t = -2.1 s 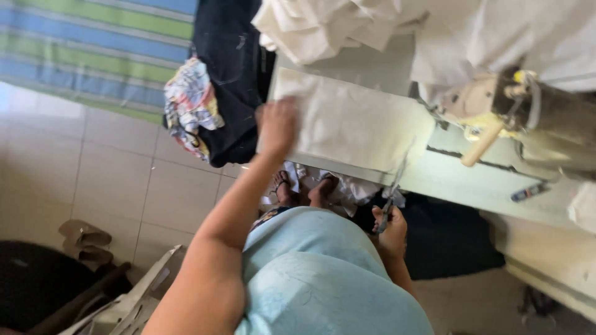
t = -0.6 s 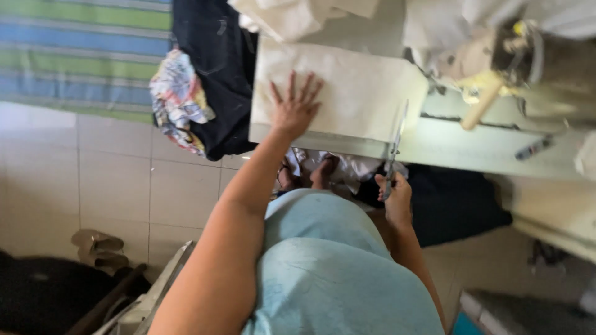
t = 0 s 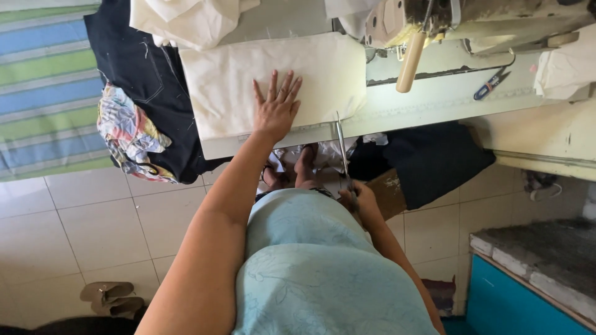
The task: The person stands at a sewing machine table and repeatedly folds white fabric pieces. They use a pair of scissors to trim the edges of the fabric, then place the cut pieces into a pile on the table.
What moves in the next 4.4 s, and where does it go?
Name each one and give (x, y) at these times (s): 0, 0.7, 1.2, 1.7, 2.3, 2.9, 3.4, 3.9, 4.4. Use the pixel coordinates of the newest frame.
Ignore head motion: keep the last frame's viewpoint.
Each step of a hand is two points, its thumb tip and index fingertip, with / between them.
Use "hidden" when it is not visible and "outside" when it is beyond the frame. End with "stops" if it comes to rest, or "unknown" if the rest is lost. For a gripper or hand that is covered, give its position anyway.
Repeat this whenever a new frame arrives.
large metal scissors: (344, 158) (347, 153) (345, 147) (343, 152) (342, 150) (340, 148) (340, 143) stops
stack of white fabric pieces: (275, 86) (274, 86) (273, 95) (273, 94) (272, 93) (272, 101) (273, 106) (273, 110) (268, 118)
left hand: (300, 102)/(301, 78) (296, 103)/(303, 80) (328, 125)/(323, 92) (329, 130)/(324, 91) (329, 132)/(323, 90) (328, 141)/(322, 99) (322, 125)/(316, 93) (320, 135)/(316, 102) (319, 143)/(316, 112)
right hand: (336, 189)/(344, 194) (338, 182)/(345, 191) (332, 177)/(344, 186) (335, 188)/(340, 188) (330, 179)/(342, 187) (324, 178)/(336, 186) (331, 167)/(336, 178) stops

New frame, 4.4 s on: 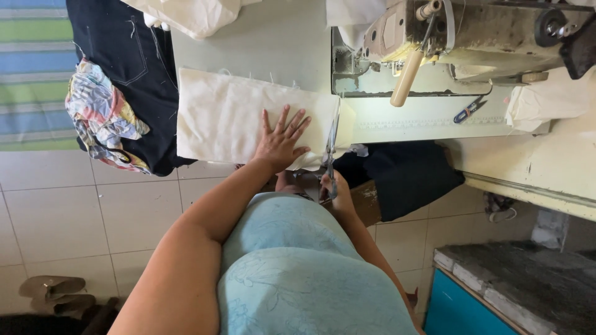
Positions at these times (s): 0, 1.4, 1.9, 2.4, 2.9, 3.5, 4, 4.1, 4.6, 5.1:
large metal scissors: (331, 152) (391, 134) (406, 107) (422, 109) (426, 113) stops
stack of white fabric pieces: (261, 119) (232, 71) outside outside outside hidden hidden hidden hidden hidden
white fabric piece: hidden hidden hidden outside outside (249, 71) (234, 98) (234, 95) (257, 64) (293, 101)
left hand: (309, 150)/(310, 118) (208, 83)/(194, 71) outside outside outside (210, 42)/(216, 25) (267, 110)/(269, 102) (287, 124)/(275, 108) (214, 56)/(209, 49) (190, 119)/(179, 119)
right hand: (320, 173)/(322, 182) (370, 154)/(376, 162) (390, 133)/(401, 133) (427, 134)/(426, 129) (379, 157)/(378, 151) (304, 131)/(299, 107) (284, 103)/(292, 90) (283, 100)/(287, 98) (301, 71)/(307, 76) (382, 128)/(382, 129)

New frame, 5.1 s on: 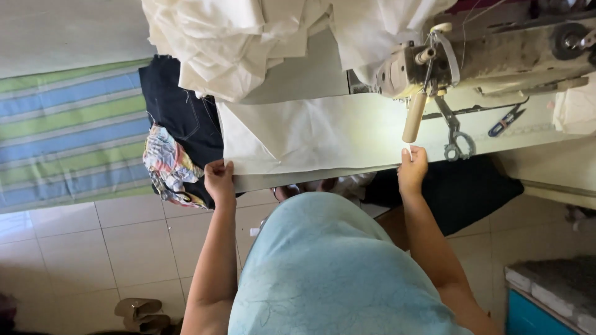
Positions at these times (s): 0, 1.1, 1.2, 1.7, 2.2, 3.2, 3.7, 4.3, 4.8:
white fabric piece: hidden outside outside (323, 97) (287, 130) (269, 66) (306, 129) (315, 131) (317, 135)
left hand: (230, 162)/(221, 163) outside outside (317, 99)/(322, 102) (287, 143)/(283, 145) (173, 103)/(159, 103) (220, 159)/(215, 136) (229, 169)/(226, 154) (233, 179)/(228, 161)
right hand: (407, 148)/(408, 149) (398, 174)/(393, 167) (383, 184)/(376, 177) (334, 127)/(330, 113) (284, 157)/(293, 147) (368, 102)/(387, 85) (397, 141)/(397, 129) (391, 152)/(408, 138) (392, 151)/(410, 137)

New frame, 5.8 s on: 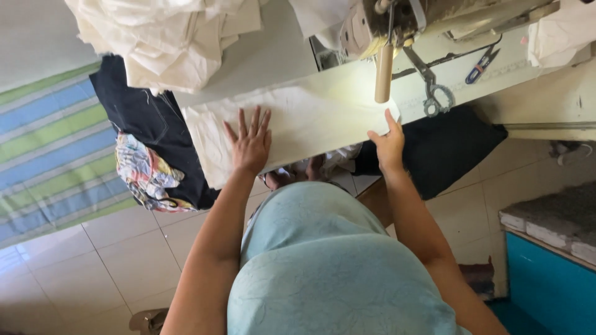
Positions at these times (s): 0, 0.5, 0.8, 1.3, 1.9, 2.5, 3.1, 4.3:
white fabric piece: hidden hidden hidden outside outside outside outside (273, 115)
left hand: (270, 132)/(270, 111) (297, 129)/(301, 106) (297, 129)/(301, 106) (227, 124)/(217, 105) outside outside outside (197, 162)/(200, 160)
right hand: (368, 133)/(388, 109) (370, 102)/(366, 93) (379, 100)/(378, 79) (367, 102)/(372, 85) (364, 116)/(367, 88) (361, 109)/(368, 86) (346, 114)/(341, 102) (370, 111)/(357, 116)

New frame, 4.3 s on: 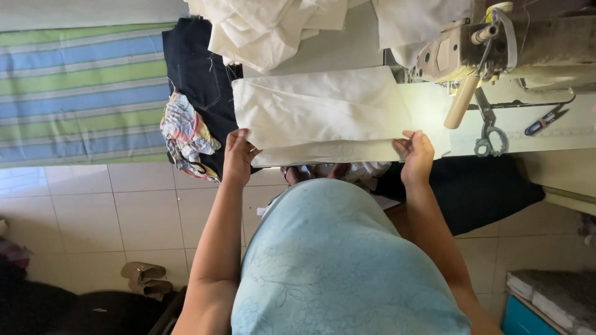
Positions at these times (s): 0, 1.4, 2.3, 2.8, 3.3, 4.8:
white fabric piece: (324, 110) (342, 122) (341, 127) (337, 142) stops
white fabric piece: hidden hidden hidden hidden outside (289, 82)
left hand: (242, 134)/(244, 133) (258, 153)/(256, 133) (344, 137)/(352, 115) (281, 116)/(275, 95) outside (199, 64)/(197, 57)
right hand: (420, 131)/(405, 132) (404, 152)/(419, 138) (439, 122)/(441, 108) (420, 118)/(433, 105) (441, 149)/(444, 135) (365, 45)/(367, 47)

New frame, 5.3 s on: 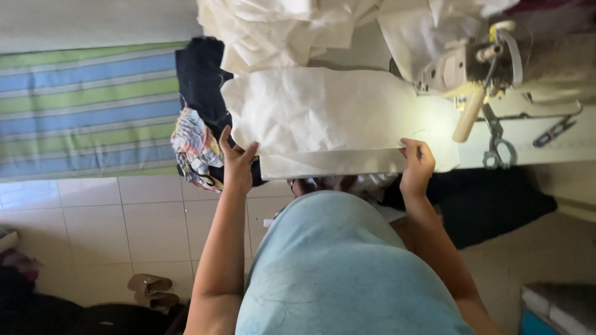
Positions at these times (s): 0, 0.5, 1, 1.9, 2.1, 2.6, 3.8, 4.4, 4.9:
large metal scissors: (495, 134) (495, 134) (495, 134) (495, 134) (495, 134) (495, 134) (495, 134) (471, 159) (417, 206)
white fabric piece: (321, 110) (346, 124) (351, 136) (353, 136) (350, 136) (348, 139) (363, 134) (363, 134) (350, 135)
left hand: (255, 143)/(231, 131) (271, 149)/(268, 137) (273, 165)/(273, 156) (316, 146)/(318, 127) (325, 142)/(329, 125) (343, 145)/(348, 122) (341, 142)/(348, 121) (369, 147)/(378, 146) (390, 162)/(405, 165)
right hand: (408, 140)/(403, 142) (426, 153)/(439, 141) (414, 161)/(429, 146) (419, 158)/(441, 139) (432, 135)/(442, 121) (415, 139)/(432, 117) (453, 158)/(459, 145) (449, 189)/(458, 188) (412, 236)/(408, 242)

